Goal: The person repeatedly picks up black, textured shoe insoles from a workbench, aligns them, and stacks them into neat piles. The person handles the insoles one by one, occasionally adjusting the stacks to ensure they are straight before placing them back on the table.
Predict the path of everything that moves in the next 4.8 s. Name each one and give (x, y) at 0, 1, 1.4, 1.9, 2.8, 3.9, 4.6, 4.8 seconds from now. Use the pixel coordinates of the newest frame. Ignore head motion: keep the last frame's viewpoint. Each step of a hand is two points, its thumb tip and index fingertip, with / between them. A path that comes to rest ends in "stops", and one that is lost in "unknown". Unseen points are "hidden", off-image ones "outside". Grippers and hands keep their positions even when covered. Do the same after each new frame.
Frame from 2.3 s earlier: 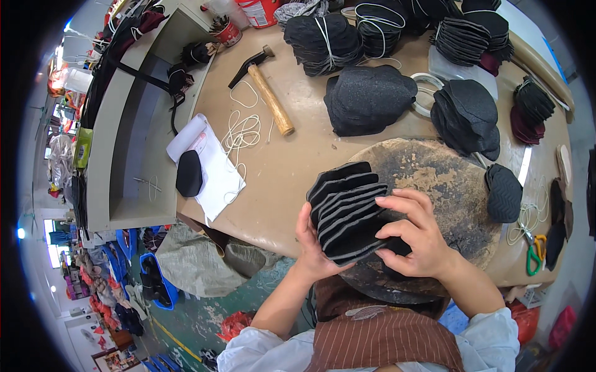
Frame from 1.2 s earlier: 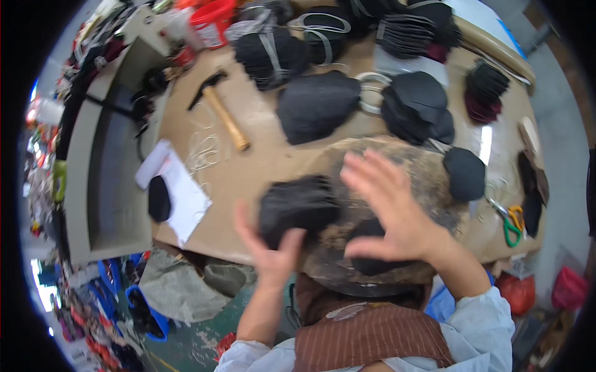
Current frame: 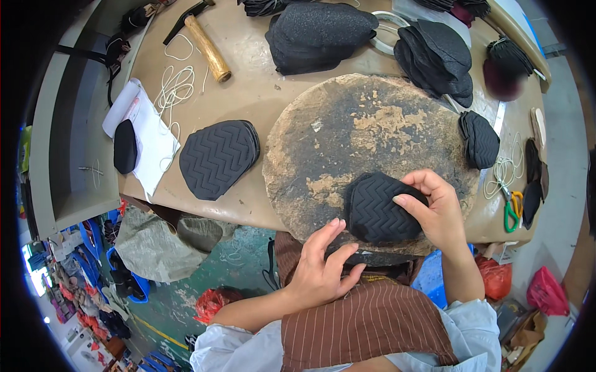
black zigzag insole: (387, 208) (387, 213) (388, 210) (192, 155) (187, 152) (187, 152) hidden hidden
black zigzag insole: (482, 139) (482, 139) (482, 139) (476, 139) (409, 215) (386, 213) (204, 159) (198, 158)
left hand: (357, 264)/(352, 242) (360, 269)/(362, 233) (376, 248)/(368, 212) (190, 155)/(163, 135) (348, 268)/(343, 252) (357, 275)/(356, 241) (187, 159)/(162, 133) (195, 158)/(164, 138)
right hand: (398, 198)/(402, 186) (398, 204)/(405, 194) (410, 205)/(424, 196) (486, 147)/(492, 124) (425, 208)/(426, 196) (394, 207)/(401, 200) (485, 146)/(494, 124) (484, 145)/(492, 117)

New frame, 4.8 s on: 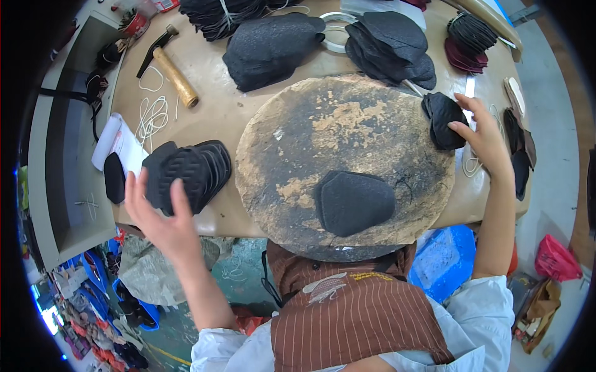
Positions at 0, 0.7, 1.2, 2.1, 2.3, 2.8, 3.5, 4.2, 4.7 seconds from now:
black zigzag insole: (447, 121) (370, 204) (365, 209) (362, 207) (363, 208) (286, 215) (184, 178) stops
black zigzag insole: hidden (292, 186) (282, 142) stops
black zigzag insole: hidden (443, 121) (443, 121) (443, 121) (443, 121) (443, 121) (451, 127) (356, 206) (353, 205)
left hand: (174, 183)/(144, 169) (329, 254)/(316, 237) (303, 218)/(293, 187) (349, 269)/(343, 235) (357, 267)/(339, 238) (259, 223)/(217, 187) (343, 268)/(343, 237) stops
right hand: (454, 123)/(459, 94) (378, 191)/(378, 179) (374, 197)/(374, 186) (364, 193)/(369, 187) (365, 194)/(374, 187) (413, 186)/(422, 167) (457, 130)/(463, 115) (372, 198)/(373, 187) (367, 200)/(371, 187)

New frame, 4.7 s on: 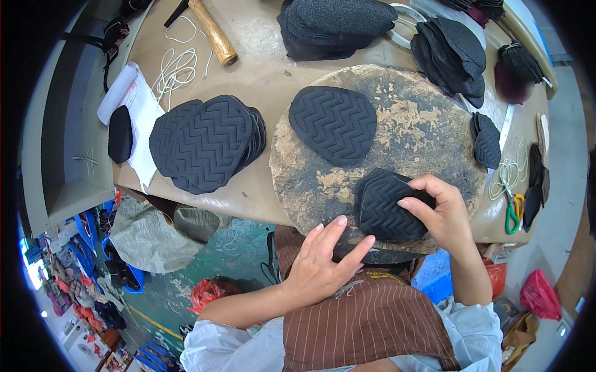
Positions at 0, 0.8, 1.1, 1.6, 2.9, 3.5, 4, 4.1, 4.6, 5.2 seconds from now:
black zigzag insole: (333, 124) (333, 124) (333, 124) (333, 124) (333, 124) (333, 124) (333, 124) (333, 124) (444, 162) (497, 187)
black zigzag insole: (395, 207) (391, 206) (376, 233) (200, 140) (200, 140) (200, 140) (200, 140) hidden hidden hidden
black zigzag insole: (486, 140) (486, 140) (486, 140) (483, 142) (395, 208) (393, 206) (291, 203) (193, 153) (191, 132) (204, 122)
left hand: (354, 264)/(368, 240) (382, 261)/(370, 226) (362, 236)/(358, 203) (265, 194)/(250, 163) (355, 263)/(367, 237) (381, 263)/(371, 230) (265, 204)/(204, 153) (177, 169)/(137, 136) (175, 148)/(152, 136) (198, 138)/(163, 120)
right hand: (402, 203)/(408, 191) (414, 206)/(427, 202) (420, 228)/(431, 212) (487, 147)/(495, 130) (403, 205)/(406, 197) (413, 203)/(429, 197) (386, 179)/(397, 145) (359, 121)/(364, 82) (465, 190)/(469, 198) (499, 198)/(510, 194)

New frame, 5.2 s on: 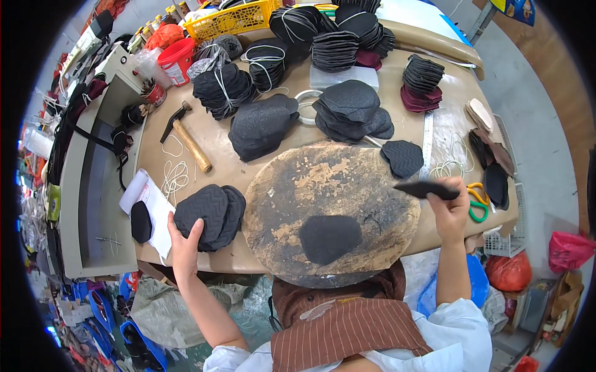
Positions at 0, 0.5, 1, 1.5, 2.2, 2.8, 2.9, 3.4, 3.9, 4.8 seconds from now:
black zigzag insole: (426, 190) (424, 207) (346, 235) (341, 239) (343, 240) (304, 245) (243, 224) (217, 207) stops
black zigzag insole: (403, 158) (403, 158) (403, 158) (403, 158) (403, 158) (403, 158) (405, 158) (401, 174) (332, 238) (333, 239)
left hand: (198, 222)/(172, 211) (324, 287)/(313, 255) (335, 293)/(323, 263) (335, 294)/(320, 274) (342, 297)/(324, 269) (286, 251)/(256, 221) (232, 225)/(202, 203) (326, 293)/(316, 266) (335, 297)/(323, 270) (339, 299)/(325, 268)
right hand: (428, 197)/(436, 188) (430, 213)/(432, 203) (351, 228)/(351, 222) (341, 233)/(342, 227) (341, 231)/(349, 227) (384, 204)/(389, 191) (406, 164)/(408, 143) (405, 177)/(405, 162) (337, 232)/(338, 224) (335, 232)/(340, 225)

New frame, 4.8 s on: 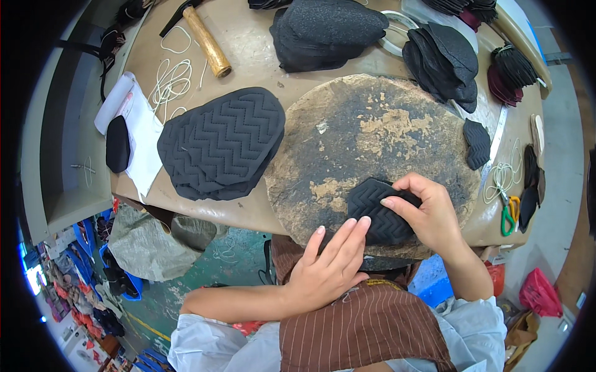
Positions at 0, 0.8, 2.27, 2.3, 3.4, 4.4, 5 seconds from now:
black zigzag insole: (383, 211) (325, 208) (261, 143) stops
black zigzag insole: (477, 144) (477, 144) (462, 181) (463, 181) (483, 195) (441, 249) (401, 224)
plain black insole piece: hidden hidden (352, 13) (357, 15) (363, 148) (357, 114) (357, 114)
plain black insole piece: hidden hidden hidden hidden (370, 155) (398, 224) (373, 227)
left hand: (359, 275)/(358, 240) (324, 209)/(285, 155) (320, 26)/(326, 16) (332, 39)/(340, 27) (362, 172)/(378, 153) (370, 241)/(389, 209) (359, 274)/(369, 252)
right hand: (386, 201)/(392, 193) (432, 207)/(445, 196) (469, 179)/(470, 173) (471, 180)/(471, 174) (493, 192)/(493, 180) (443, 246)/(443, 241) (401, 214)/(401, 207)

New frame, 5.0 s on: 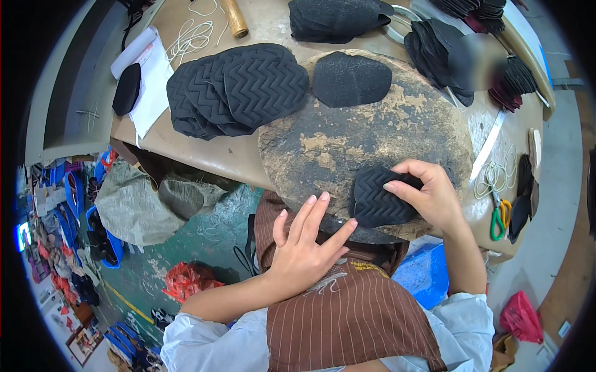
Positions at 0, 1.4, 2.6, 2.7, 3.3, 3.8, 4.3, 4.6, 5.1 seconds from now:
stack of black insoles: (210, 100) (210, 100) (210, 100) (210, 100) (222, 88) (266, 148) (359, 156) (359, 163) (338, 153)
black zigzag insole: (387, 196) (379, 205) (356, 224) (339, 207) hidden hidden hidden hidden hidden
left hand: (339, 250)/(352, 225) (341, 247)/(367, 206) (340, 200)/(348, 180) (292, 175)/(287, 135) (190, 75)/(205, 74) (275, 215)/(193, 124) (341, 234)/(328, 102) (336, 231)/(317, 119) (346, 204)/(304, 108)
right hand: (389, 187)/(390, 181) (403, 205)/(407, 196) (376, 220)/(387, 216) (368, 198)/(380, 191) (244, 118)/(251, 25) (297, 199)/(278, 109) (349, 215)/(410, 129) (362, 231)/(408, 118) (368, 158)/(375, 73)

